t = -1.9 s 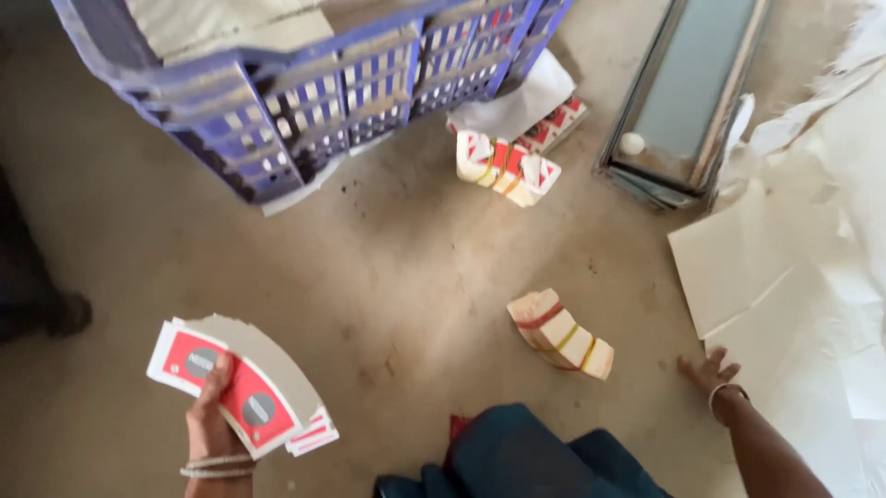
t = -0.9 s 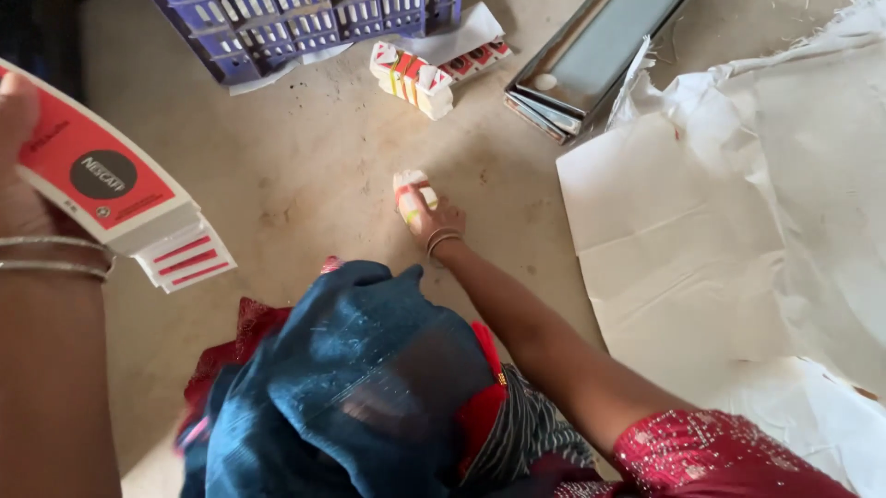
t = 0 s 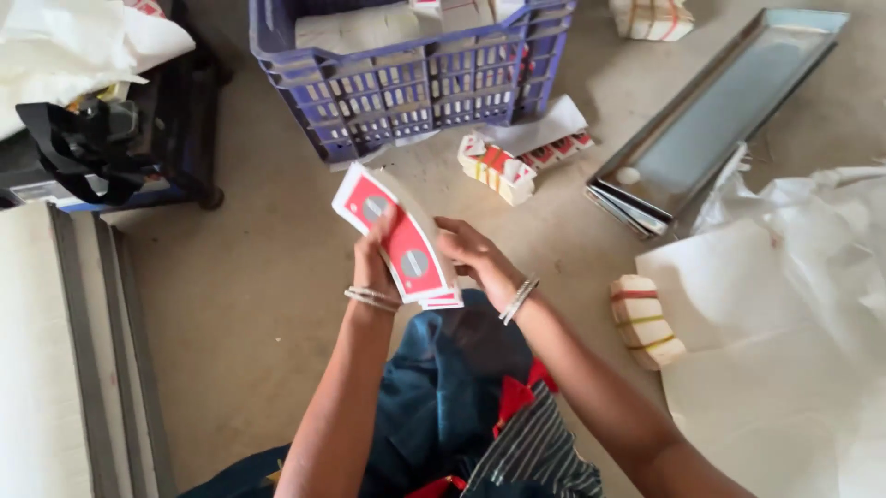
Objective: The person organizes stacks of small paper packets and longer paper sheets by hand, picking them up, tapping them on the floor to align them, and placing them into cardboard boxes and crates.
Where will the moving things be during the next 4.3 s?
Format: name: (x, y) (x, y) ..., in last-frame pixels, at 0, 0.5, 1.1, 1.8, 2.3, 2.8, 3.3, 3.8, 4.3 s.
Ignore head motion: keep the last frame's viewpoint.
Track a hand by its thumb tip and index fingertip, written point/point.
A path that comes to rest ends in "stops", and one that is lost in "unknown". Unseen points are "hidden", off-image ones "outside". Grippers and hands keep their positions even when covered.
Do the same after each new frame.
thick stack of red Nescafe cup blanks: (401, 235) (352, 304) (388, 326) (399, 321) (400, 324) (395, 331) (406, 324) (403, 321) (401, 319)
left hand: (388, 208)/(404, 200) (278, 355)/(309, 330) (398, 332)/(353, 303) (402, 357)/(372, 299) (398, 351)/(369, 309) (401, 365)/(341, 332) (404, 351)/(387, 317) stops
right hand: (449, 239)/(434, 223) (383, 318)/(362, 278) (408, 338)/(379, 303) (405, 346)/(396, 289) (438, 326)/(390, 301) (436, 323)/(402, 298) (414, 325)/(406, 301) (409, 318)/(404, 294) (412, 323)/(400, 290)

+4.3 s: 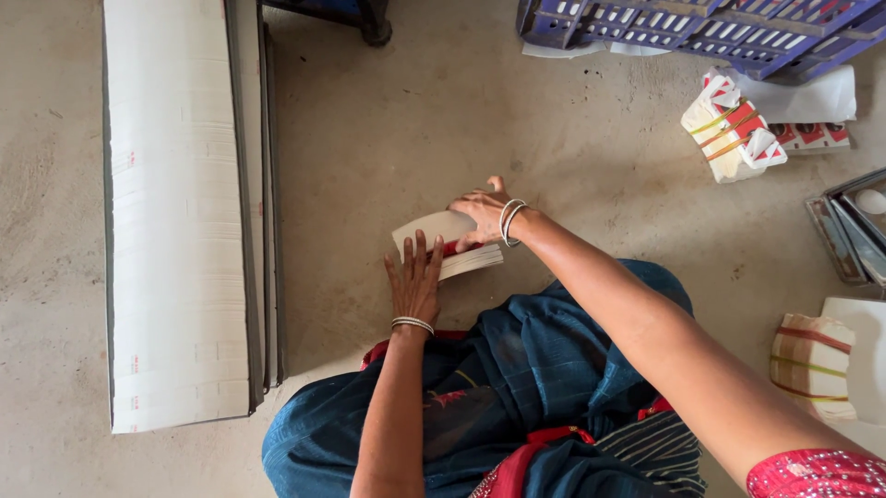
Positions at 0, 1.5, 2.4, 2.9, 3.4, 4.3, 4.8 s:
thick stack of red Nescafe cup blanks: (448, 243) (495, 251) (454, 278) (463, 266) (469, 243) (451, 245) (650, 181)
left hand: (434, 279)/(439, 239) (429, 271)/(437, 233) (382, 271)/(376, 254) (465, 291)/(436, 236) (438, 277)/(435, 215) (429, 274)/(422, 215) (576, 242)/(573, 186)
right hand: (460, 253)/(455, 210) (515, 269)/(511, 230) (479, 303)/(466, 257) (483, 294)/(467, 232) (471, 259)/(503, 194) (490, 257)/(464, 216) (672, 205)/(665, 195)

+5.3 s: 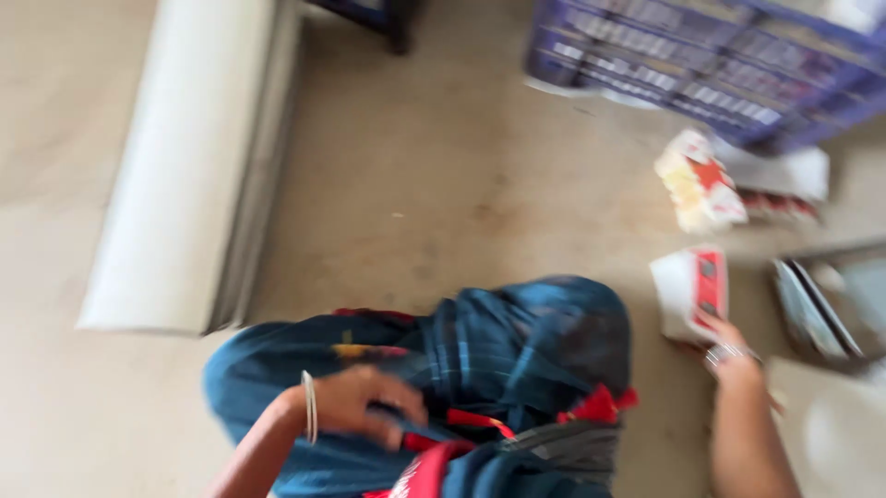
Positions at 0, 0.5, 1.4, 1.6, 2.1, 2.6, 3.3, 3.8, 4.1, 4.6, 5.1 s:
thick stack of red Nescafe cup blanks: (691, 292) hidden hidden hidden (661, 250) stops
long metal tray filled with white cup blanks: (187, 138) (187, 138) (187, 138) (155, 61) (92, 95) (260, 195) (400, 182) (419, 188) stops
left hand: (392, 440)/(417, 415) (148, 298)/(141, 321) (156, 238)/(138, 260) (167, 239)/(145, 259) (180, 244)/(150, 260) (187, 259)/(144, 266) (262, 207)/(240, 212) (247, 212)/(258, 216) (328, 225)/(330, 221) (408, 302)/(402, 292) (401, 314)/(404, 295)

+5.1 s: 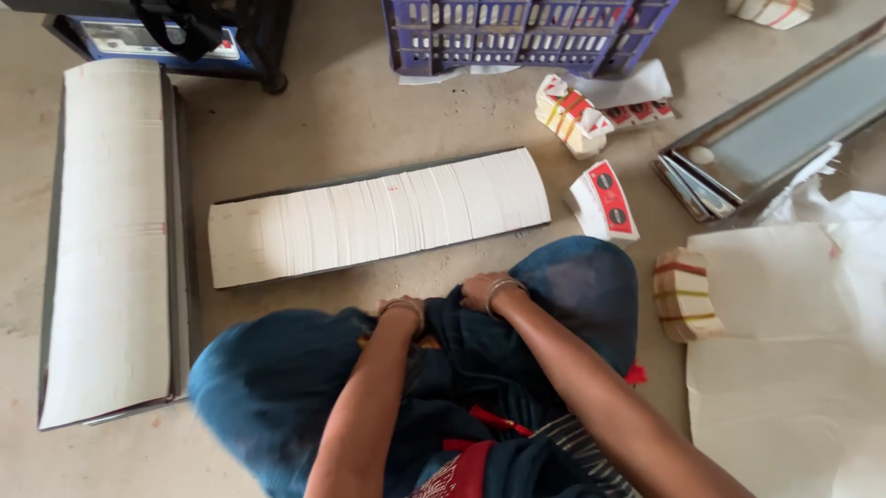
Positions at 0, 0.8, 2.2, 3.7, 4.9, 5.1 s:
long metal tray filled with white cup blanks: (381, 217) (381, 217) (413, 213) (451, 227) (432, 225) (432, 225)
left hand: (416, 333)/(413, 316) (354, 235)/(332, 211) (261, 287)/(250, 290) (309, 274)/(284, 290) (497, 226)/(502, 200) (570, 214)/(564, 178)
right hand: (463, 305)/(472, 299) (451, 193)/(462, 161) (538, 192)/(571, 178) (580, 188)/(608, 172) (556, 158)/(546, 142) (554, 155)/(546, 152)

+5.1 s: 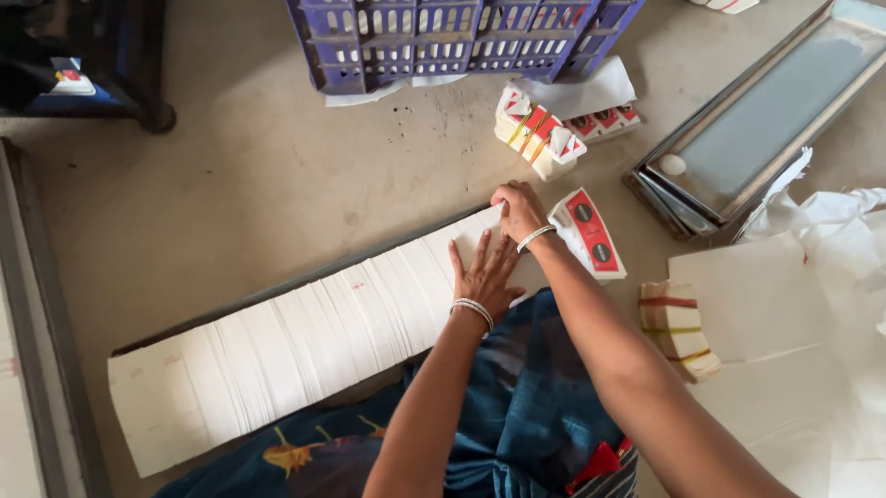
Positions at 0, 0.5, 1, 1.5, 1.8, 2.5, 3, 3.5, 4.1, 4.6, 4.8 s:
thin stack of red Nescafe cup blanks: hidden hidden hidden hidden (535, 231) (537, 235) (551, 256) (555, 259) (711, 196) (583, 239) (580, 239)
left hand: (521, 292)/(516, 245) (526, 280)/(514, 234) (519, 265)/(511, 224) (513, 270)/(510, 239) (509, 264)/(507, 229) (511, 261)/(506, 221) (519, 323)/(525, 261) (505, 320)/(522, 254) (515, 315)/(520, 253) (516, 294)/(517, 257) (508, 302)/(516, 258)
right hand: (508, 205)/(499, 201) (512, 210)/(510, 200) (516, 208)/(510, 202) (511, 220)/(518, 213) (518, 226)/(539, 200) (518, 241)/(535, 244) (508, 216)/(516, 212) (528, 250)/(563, 219) (665, 190)/(688, 161) (552, 248)/(587, 220) (553, 246)/(582, 223)

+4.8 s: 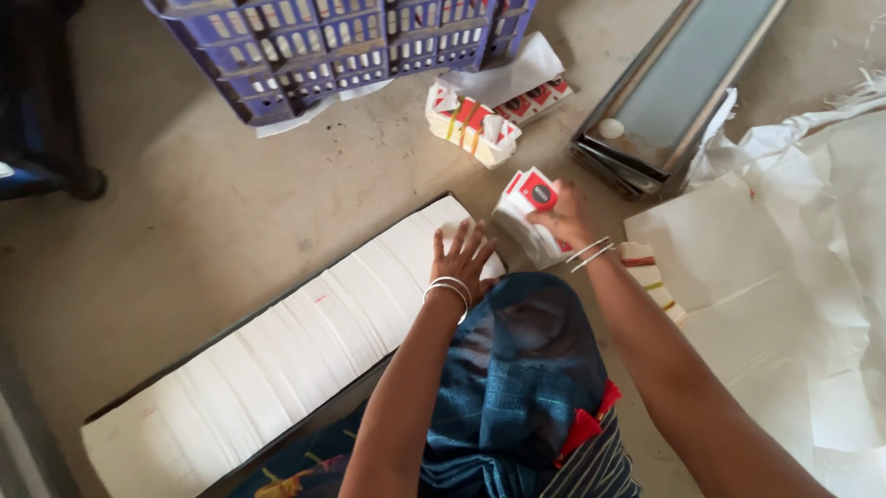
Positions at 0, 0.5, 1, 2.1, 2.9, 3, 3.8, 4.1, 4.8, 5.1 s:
long metal tray filled with white cup blanks: (305, 346) (316, 329) (232, 355) (231, 337) (284, 346) stops
thin stack of red Nescafe cup blanks: (544, 208) (516, 225) stops
left hand: (495, 284)/(492, 240) (139, 379)/(84, 400) (11, 473)/(57, 469) outside/(62, 485) (280, 319)/(255, 291) (271, 320)/(252, 291) (279, 303)/(282, 296) (274, 298)/(281, 295) (275, 298)/(279, 298) (263, 295)/(268, 297)
right hand: (527, 218)/(550, 188) (483, 184)/(508, 165) (488, 166)/(489, 182) (489, 185)/(479, 172) (349, 256)/(357, 217) (340, 265)/(341, 225) (317, 292)/(298, 280) (318, 283)/(302, 281) (329, 278)/(302, 279) (317, 284)/(307, 263)

